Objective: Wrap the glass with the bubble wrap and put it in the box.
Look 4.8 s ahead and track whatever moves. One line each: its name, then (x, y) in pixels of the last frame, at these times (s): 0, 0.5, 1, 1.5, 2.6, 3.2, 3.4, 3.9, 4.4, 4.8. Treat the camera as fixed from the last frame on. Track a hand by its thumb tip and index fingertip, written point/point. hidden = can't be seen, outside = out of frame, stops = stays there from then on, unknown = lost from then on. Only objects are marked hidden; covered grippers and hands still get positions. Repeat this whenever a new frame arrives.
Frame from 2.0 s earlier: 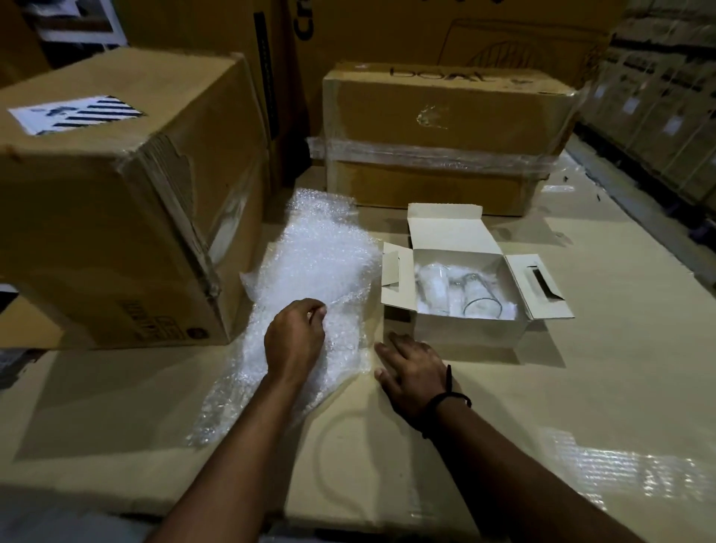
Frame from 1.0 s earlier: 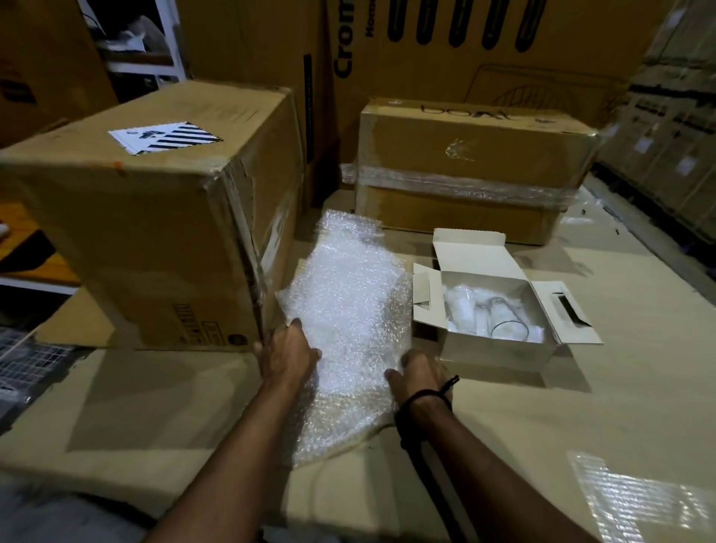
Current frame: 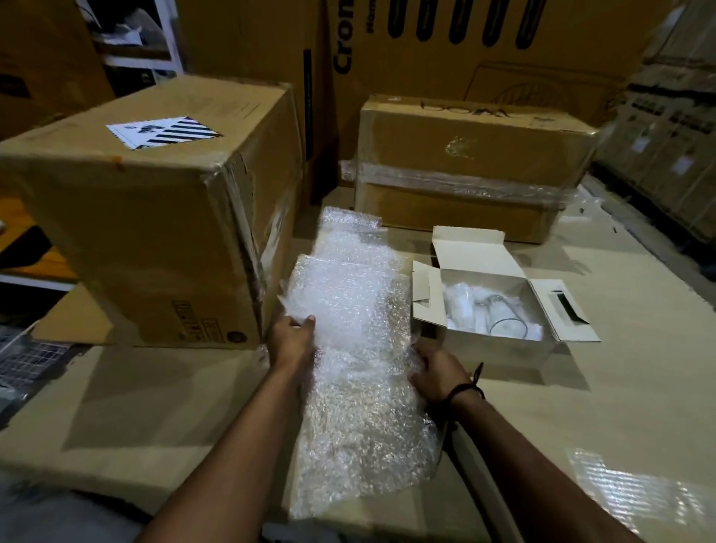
small bubble wrap sheet: (349, 316) (345, 320) (378, 361) (501, 413) (550, 440) (546, 442) (524, 450) (508, 430) (512, 430) (517, 427)
left hand: (315, 316)/(312, 329) (314, 297)/(318, 291) (383, 389)/(384, 397) (437, 426)/(426, 385) (577, 480)/(536, 431) (522, 451)/(517, 438) (490, 435)/(512, 418) (452, 429)/(477, 412) (502, 442)/(484, 404) (512, 436)/(484, 400)
right hand: (411, 374)/(408, 352) (405, 369)/(402, 350) (433, 358)/(426, 346) (562, 392)/(553, 374) (544, 391)/(545, 354) (559, 412)/(555, 367) (552, 414)/(515, 366) (558, 423)/(532, 405) (562, 429)/(541, 413) (575, 432)/(538, 412)

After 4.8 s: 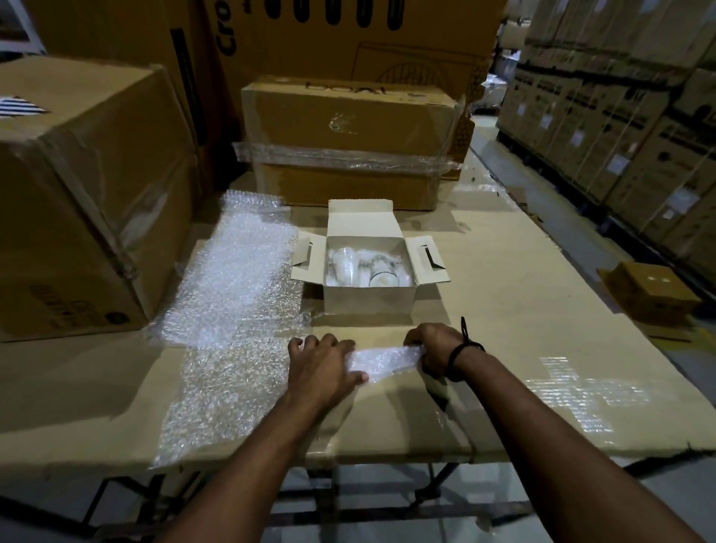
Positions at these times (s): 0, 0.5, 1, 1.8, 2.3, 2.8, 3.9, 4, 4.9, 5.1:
small bubble wrap sheet: (383, 360) (393, 318) (403, 243) (404, 246) (403, 250) (404, 258) (407, 260) stops
left hand: (371, 367)/(355, 342) (344, 359)/(370, 336) (385, 281)/(400, 272) (407, 287)/(408, 283) (420, 290)/(412, 279) (397, 276)/(375, 277) (404, 273)/(362, 266) (404, 274)/(359, 267) (408, 271)/(400, 288) (409, 274)/(396, 289)
right hand: (429, 357)/(404, 347) (431, 306)/(424, 298) (409, 244)/(407, 235) (401, 255)/(391, 247) (400, 268)/(402, 268) (392, 269)/(393, 251) (394, 278)/(397, 260) (398, 275)/(402, 256) (395, 277)/(392, 260) (395, 276)/(392, 258)

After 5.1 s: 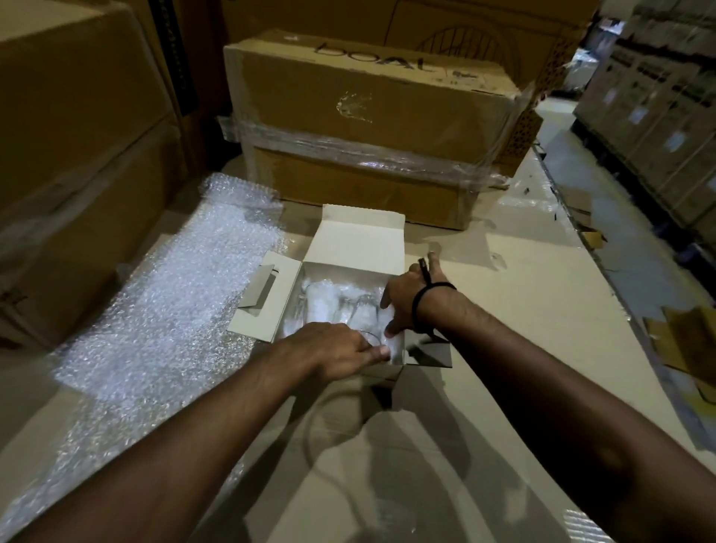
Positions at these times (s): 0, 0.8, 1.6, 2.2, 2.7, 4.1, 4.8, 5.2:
small bubble wrap sheet: (392, 339) (389, 332) (392, 335) (381, 327) stops
long bubble wrap sheet: (117, 437) (117, 437) (117, 437) (117, 437) (117, 437) (142, 467) (183, 492) (236, 536)
left hand: (393, 349)/(378, 354) (370, 349)/(355, 360) (405, 362)/(389, 357) (354, 363)/(335, 347) (323, 365)/(288, 354) (165, 382)/(145, 337) (124, 364)/(113, 358) (144, 397)/(114, 358)
right hand: (380, 334)/(386, 303) (383, 334)/(392, 302) (379, 343)/(386, 309) (381, 295)/(394, 307) (330, 263)/(359, 284) (223, 408)/(243, 393) (256, 402)/(258, 393) (353, 474)/(351, 476)

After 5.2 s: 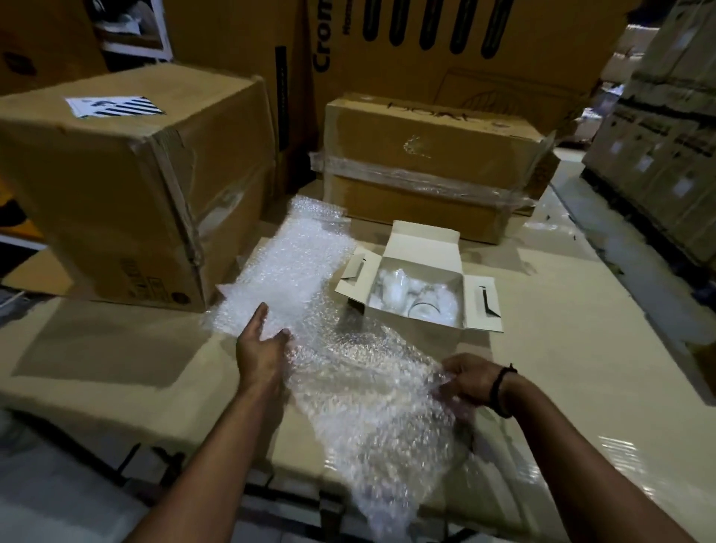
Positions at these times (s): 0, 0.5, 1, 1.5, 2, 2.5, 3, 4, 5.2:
long bubble wrap sheet: (375, 409) (389, 407) (359, 405) (398, 413) (441, 423) (430, 424) (405, 420) (378, 415) (358, 394)
left hand: (289, 332)/(266, 306) (275, 378)/(233, 382) (260, 372)/(241, 359) (358, 402)/(376, 379) (393, 470)/(385, 387) (347, 448)/(370, 414) (327, 413)/(331, 391) (337, 356)/(337, 338) (343, 414)/(347, 375)
right hand: (438, 397)/(438, 394) (481, 368)/(487, 346) (424, 423)/(439, 384) (396, 313)/(393, 337) (460, 372)/(472, 350) (477, 417)/(491, 392) (421, 431)/(428, 397) (413, 358)/(401, 315) (374, 404)/(380, 366)

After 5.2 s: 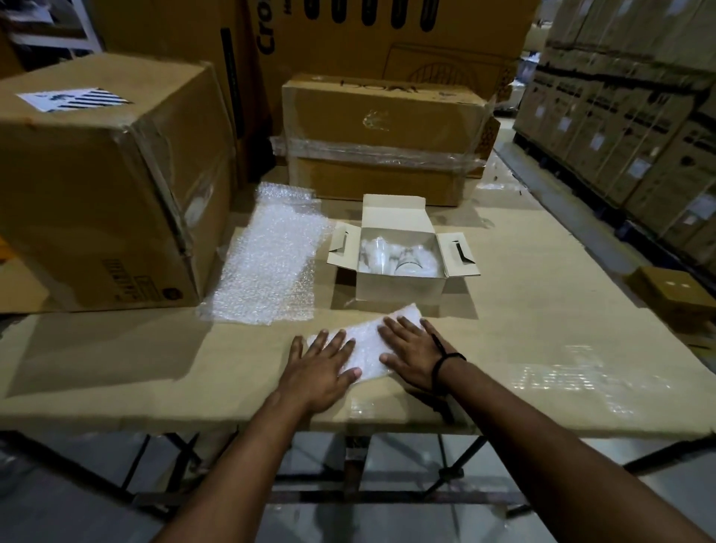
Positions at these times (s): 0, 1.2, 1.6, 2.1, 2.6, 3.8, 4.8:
long bubble wrap sheet: (367, 347) (392, 314) (400, 261) (393, 258) (394, 260) (395, 259) (387, 264)
left hand: (356, 367)/(351, 336) (339, 328)/(351, 303) (369, 294)/(393, 268) (404, 261)/(399, 271) (401, 264)/(400, 262) (391, 259)/(394, 262) (396, 273)/(396, 268)
right hand: (381, 354)/(379, 322) (438, 309)/(426, 297) (435, 227)/(422, 226) (409, 232)/(397, 235) (404, 244)/(397, 240) (421, 239)/(396, 239) (389, 262)/(397, 252)

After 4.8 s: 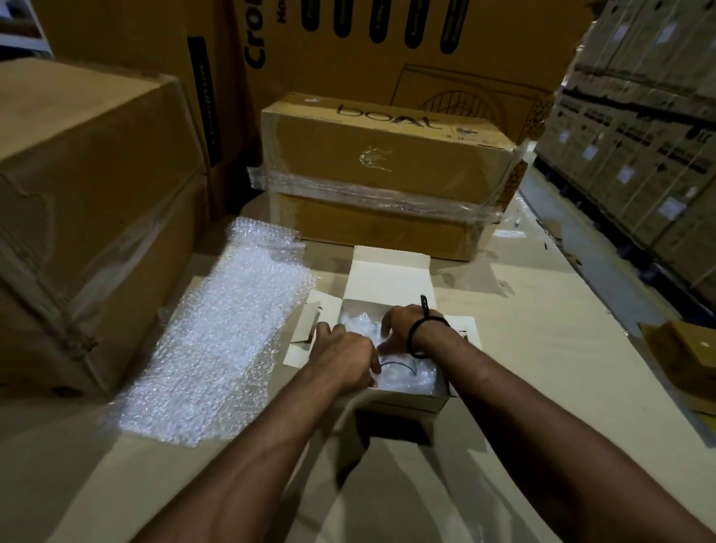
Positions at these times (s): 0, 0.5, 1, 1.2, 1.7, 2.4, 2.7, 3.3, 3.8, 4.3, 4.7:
clear bubble wrap sheet: (215, 349) (215, 349) (215, 349) (215, 349) (215, 349) (215, 349) (215, 349) (221, 333) (198, 362) (266, 466) (388, 536)
left hand: (379, 378)/(381, 367) (386, 372)/(363, 340) (376, 373)/(346, 399) (392, 380)/(398, 366) (428, 391)/(404, 396) (304, 386)/(315, 367) (221, 394)/(224, 368) (214, 351)/(226, 337) (213, 382)/(213, 388) (247, 455)/(254, 452) (352, 514)/(356, 459)
right hand: (372, 352)/(386, 334) (375, 339)/(390, 316) (379, 343)/(383, 345) (392, 330)/(395, 329) (424, 384)/(430, 352) (391, 363)/(399, 335) (270, 431)/(271, 413) (241, 423)/(255, 386) (251, 405)/(259, 385) (330, 449)/(316, 455) (446, 447)/(425, 429)

